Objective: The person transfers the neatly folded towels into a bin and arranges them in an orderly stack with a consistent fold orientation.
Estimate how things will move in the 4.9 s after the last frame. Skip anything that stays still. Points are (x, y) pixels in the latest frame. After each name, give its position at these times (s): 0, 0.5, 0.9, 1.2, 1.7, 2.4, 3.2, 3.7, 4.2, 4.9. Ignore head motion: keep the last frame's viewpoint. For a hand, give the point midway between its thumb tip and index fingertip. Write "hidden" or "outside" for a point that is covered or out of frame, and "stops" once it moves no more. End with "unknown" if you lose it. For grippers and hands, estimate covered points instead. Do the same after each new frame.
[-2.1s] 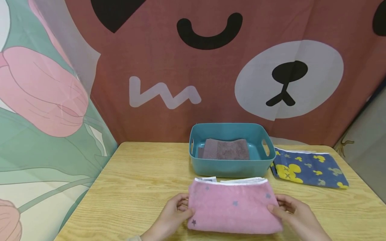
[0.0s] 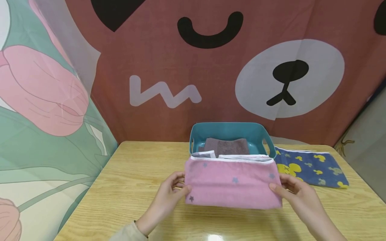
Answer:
pink towel with stars: (233, 182) (233, 173) (233, 168) (232, 163) (233, 158) (233, 148) (233, 139) (232, 138) (231, 137) (232, 140)
left hand: (192, 181) (194, 174) (195, 169) (195, 165) (198, 159) (199, 148) (201, 139) stops
right hand: (273, 179) (271, 172) (271, 167) (269, 161) (270, 155) (269, 146) (268, 137) (265, 136) (264, 136) (264, 140)

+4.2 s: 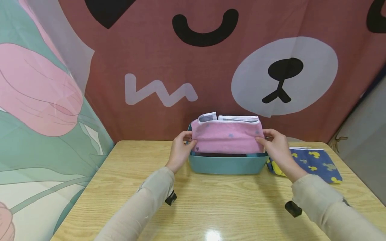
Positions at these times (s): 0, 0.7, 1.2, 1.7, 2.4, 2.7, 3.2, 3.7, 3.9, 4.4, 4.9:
pink towel with stars: (227, 135) (228, 138) (226, 149) stops
left hand: (197, 137) (198, 139) (198, 138) (198, 138) (209, 139) (215, 142) (225, 149) (237, 155) (241, 157) (249, 167) (258, 177)
right hand: (260, 134) (259, 137) (258, 137) (259, 138) (269, 138) (278, 141) (292, 147) (305, 154) (310, 157) (324, 163) (336, 166)

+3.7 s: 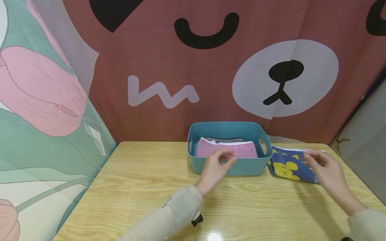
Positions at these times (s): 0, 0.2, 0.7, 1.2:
left hand: (238, 156) (242, 158) (250, 168) (259, 178)
right hand: (306, 156) (311, 159) (325, 165) (337, 167)

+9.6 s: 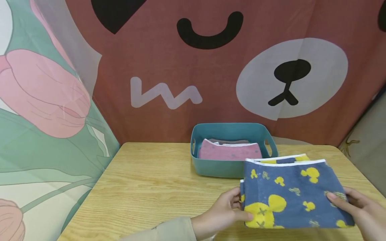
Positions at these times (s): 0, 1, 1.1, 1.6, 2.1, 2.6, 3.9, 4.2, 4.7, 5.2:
blue towel with yellow pattern: (294, 193) (268, 197) (265, 197) (252, 194) (246, 187) (243, 175) (237, 151) (237, 146) (237, 138) (238, 134)
left hand: (257, 204) (229, 204) (227, 203) (215, 203) (208, 194) (204, 181) (200, 158) (200, 151) (203, 143) (206, 139)

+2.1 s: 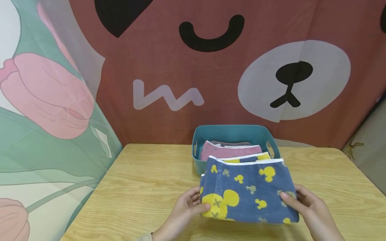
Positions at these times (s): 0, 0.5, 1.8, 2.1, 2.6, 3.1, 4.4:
blue towel with yellow pattern: (248, 189) (244, 177) (239, 153) (238, 148) (238, 140) (239, 136) (237, 141)
left hand: (210, 196) (205, 183) (201, 160) (202, 153) (204, 145) (207, 141) (209, 148)
right hand: (283, 186) (279, 176) (271, 155) (269, 148) (269, 140) (268, 136) (263, 142)

